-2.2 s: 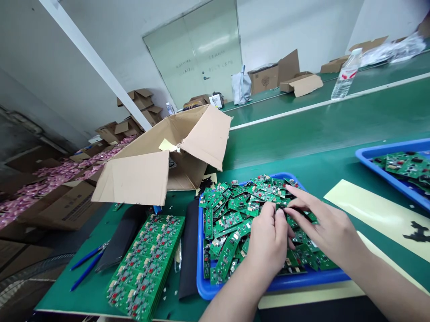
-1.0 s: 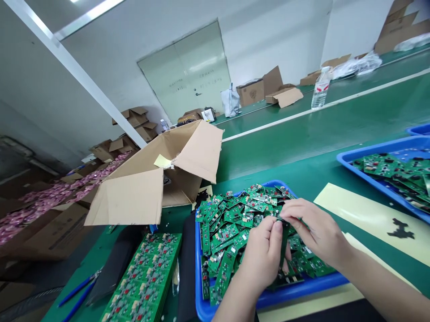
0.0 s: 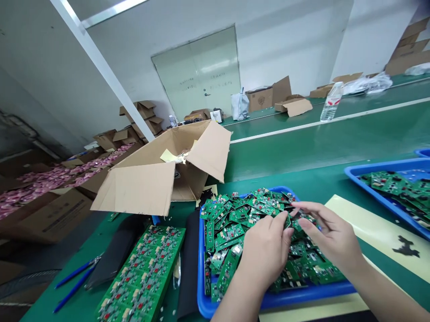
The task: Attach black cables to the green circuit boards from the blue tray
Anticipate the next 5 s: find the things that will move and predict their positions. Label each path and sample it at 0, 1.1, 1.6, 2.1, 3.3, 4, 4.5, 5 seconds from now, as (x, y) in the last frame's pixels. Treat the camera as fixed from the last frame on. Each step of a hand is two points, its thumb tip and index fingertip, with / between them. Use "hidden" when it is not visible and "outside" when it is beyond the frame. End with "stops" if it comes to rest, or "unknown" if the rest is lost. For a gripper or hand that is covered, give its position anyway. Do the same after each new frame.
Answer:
small green circuit board: (290, 219) (292, 226) (296, 228) (298, 229) (300, 236) (302, 251) (305, 255) (303, 228)
left hand: (289, 231)/(288, 215) (297, 230)/(288, 213) (289, 226)/(284, 214) (300, 231)/(289, 220) (319, 255)/(305, 226) (306, 240)/(313, 256) (319, 249)/(320, 258) (301, 234)/(298, 218)
right hand: (298, 218)/(293, 209) (307, 242)/(300, 215) (306, 223)/(292, 210) (304, 233)/(287, 219) (310, 232)/(305, 233) (318, 223)/(310, 227) (319, 233)/(310, 215) (318, 227)/(318, 244)

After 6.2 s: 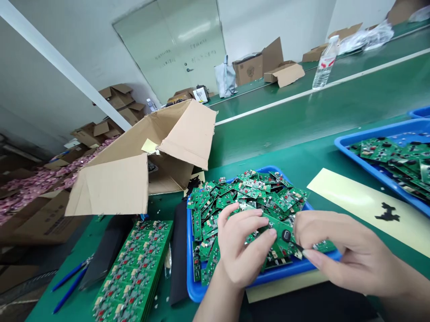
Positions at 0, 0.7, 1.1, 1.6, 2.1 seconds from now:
small green circuit board: (281, 234) (279, 225) (273, 222) (284, 228) (303, 246)
left hand: (269, 234)/(278, 239) (267, 225)/(275, 231) (258, 222)/(268, 229) (274, 229)/(281, 239) (300, 257)/(301, 266)
right hand: (303, 246)/(314, 265) (287, 248)/(288, 262) (299, 231)/(304, 246) (298, 219)/(302, 232) (311, 244)/(320, 258)

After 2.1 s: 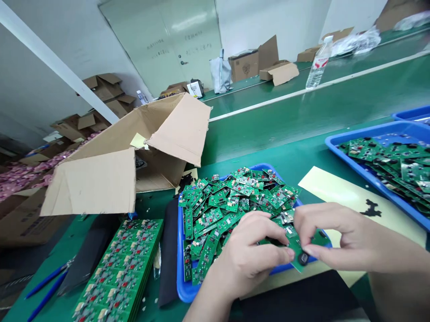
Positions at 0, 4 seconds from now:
right hand: (302, 243)/(311, 256) outside

